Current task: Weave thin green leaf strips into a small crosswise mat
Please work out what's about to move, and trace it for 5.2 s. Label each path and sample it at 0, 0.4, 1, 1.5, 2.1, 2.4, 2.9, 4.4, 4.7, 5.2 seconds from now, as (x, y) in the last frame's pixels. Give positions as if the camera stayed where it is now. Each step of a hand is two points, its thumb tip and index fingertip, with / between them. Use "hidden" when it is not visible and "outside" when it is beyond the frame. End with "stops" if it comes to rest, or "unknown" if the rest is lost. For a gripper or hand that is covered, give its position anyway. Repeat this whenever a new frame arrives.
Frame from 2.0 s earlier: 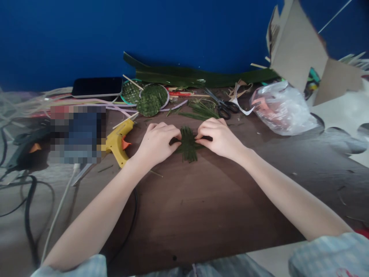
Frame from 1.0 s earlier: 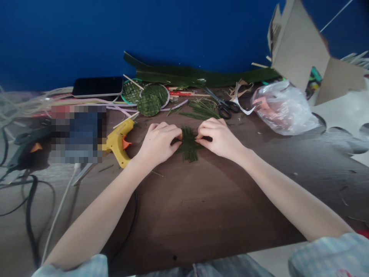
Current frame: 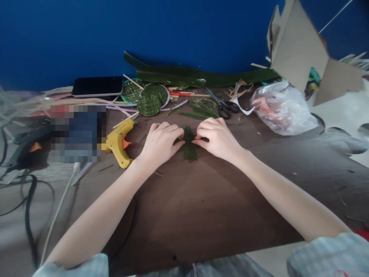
left hand: (181, 142)/(180, 141) (178, 145)/(178, 141) (177, 144)/(178, 141) (179, 148)/(178, 142) (178, 146)/(178, 142) (180, 146)/(178, 142) (182, 148)/(179, 142) (180, 151)/(178, 142) (181, 150)/(178, 142) (181, 147)/(179, 142)

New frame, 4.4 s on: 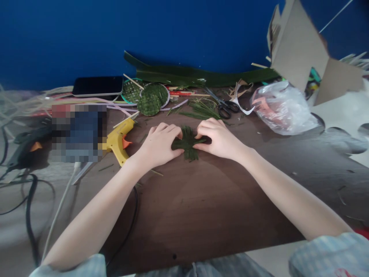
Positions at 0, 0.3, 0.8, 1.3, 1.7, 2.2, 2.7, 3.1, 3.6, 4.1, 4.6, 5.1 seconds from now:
small woven green leaf mat: (189, 143) (189, 143) (189, 143) (189, 143) (189, 143) (189, 144) (192, 144) (193, 146) (190, 150) stops
left hand: (180, 150)/(178, 142) (181, 150)/(179, 142) (181, 147)/(179, 141) (181, 142)/(179, 141) (180, 141)/(179, 139) (184, 141)/(183, 142) (187, 151)/(190, 149) (189, 152)/(190, 145) (177, 143)/(185, 142) (171, 134)/(175, 133) (174, 138)/(176, 136) (175, 138)/(176, 137)
right hand: (194, 146)/(199, 143) (194, 146)/(200, 142) (195, 145)/(200, 143) (194, 146)/(200, 142) (195, 146)/(200, 142) (193, 146)/(198, 141) (211, 121)/(207, 122) (209, 120)/(209, 121) (210, 120)/(211, 123) (216, 113)/(217, 117) (205, 123)/(205, 125) (215, 116)/(215, 119)

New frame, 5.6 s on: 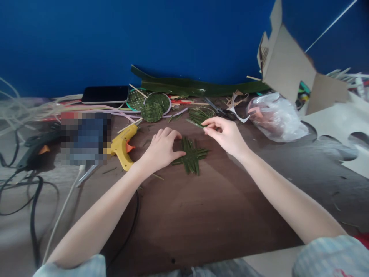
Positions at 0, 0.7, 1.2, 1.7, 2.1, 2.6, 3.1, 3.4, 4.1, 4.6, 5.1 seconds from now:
thin green leaf strip: (196, 125) (191, 133) (189, 140) (189, 141) (188, 141) stops
left hand: (183, 152)/(179, 140) (182, 154)/(179, 141) (182, 154)/(181, 142) (182, 154)/(180, 143) (183, 154)/(178, 145) (183, 154)/(179, 149) (178, 149)/(181, 148) (178, 152)/(184, 151) stops
right hand: (205, 130)/(203, 127) (200, 135)/(199, 135) (198, 140)/(195, 139) (197, 140)/(194, 141) (197, 141)/(194, 143) (198, 144)/(196, 147) (199, 147)/(197, 149) (200, 147)/(197, 148) (195, 138)/(190, 138) (191, 146)/(190, 140) (191, 148)/(190, 142)

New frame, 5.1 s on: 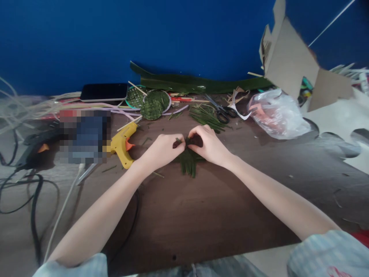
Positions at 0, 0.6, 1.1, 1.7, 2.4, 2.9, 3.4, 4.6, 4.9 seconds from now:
left hand: (182, 145)/(183, 150) (181, 144)/(183, 149) (182, 144)/(184, 149) (183, 144)/(182, 150) (182, 145)/(183, 150) (182, 146)/(183, 151) (182, 145)/(183, 150) (185, 149)/(187, 147) (183, 154)/(186, 152)

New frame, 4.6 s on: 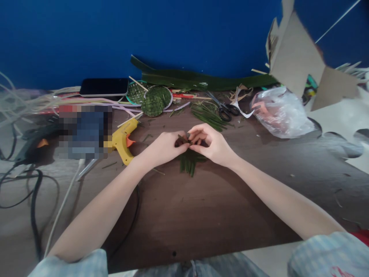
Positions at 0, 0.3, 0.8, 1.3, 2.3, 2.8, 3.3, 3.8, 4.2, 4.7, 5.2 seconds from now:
right hand: (192, 148)/(190, 134) (193, 144)/(193, 132) (195, 141)/(198, 140) (196, 143)/(199, 140) (196, 141)/(193, 137) (194, 144)/(192, 140) (194, 145)/(193, 141) (194, 145)/(193, 144) (194, 146)/(192, 141) (194, 146)/(194, 146) (197, 145)/(200, 142)

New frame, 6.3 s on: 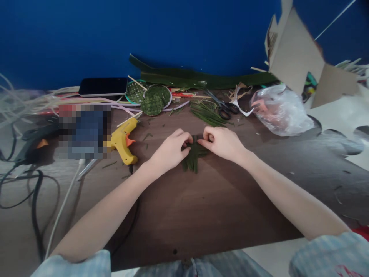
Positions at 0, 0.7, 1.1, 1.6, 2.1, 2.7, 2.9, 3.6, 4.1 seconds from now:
left hand: (186, 149)/(190, 146) (189, 148)/(192, 145) (193, 144)/(192, 146) (190, 143)/(192, 146) (190, 142)/(193, 145) (187, 145)/(194, 145) (188, 147)/(195, 146) (188, 146)/(197, 144) (186, 148)/(195, 139)
right hand: (199, 141)/(209, 142) (201, 138)/(210, 142) (192, 134)/(196, 143) (196, 152)/(199, 138) (197, 151)/(200, 138) (198, 144)/(198, 144) (201, 141)/(199, 144) (197, 142)/(200, 143) (197, 140)/(199, 140)

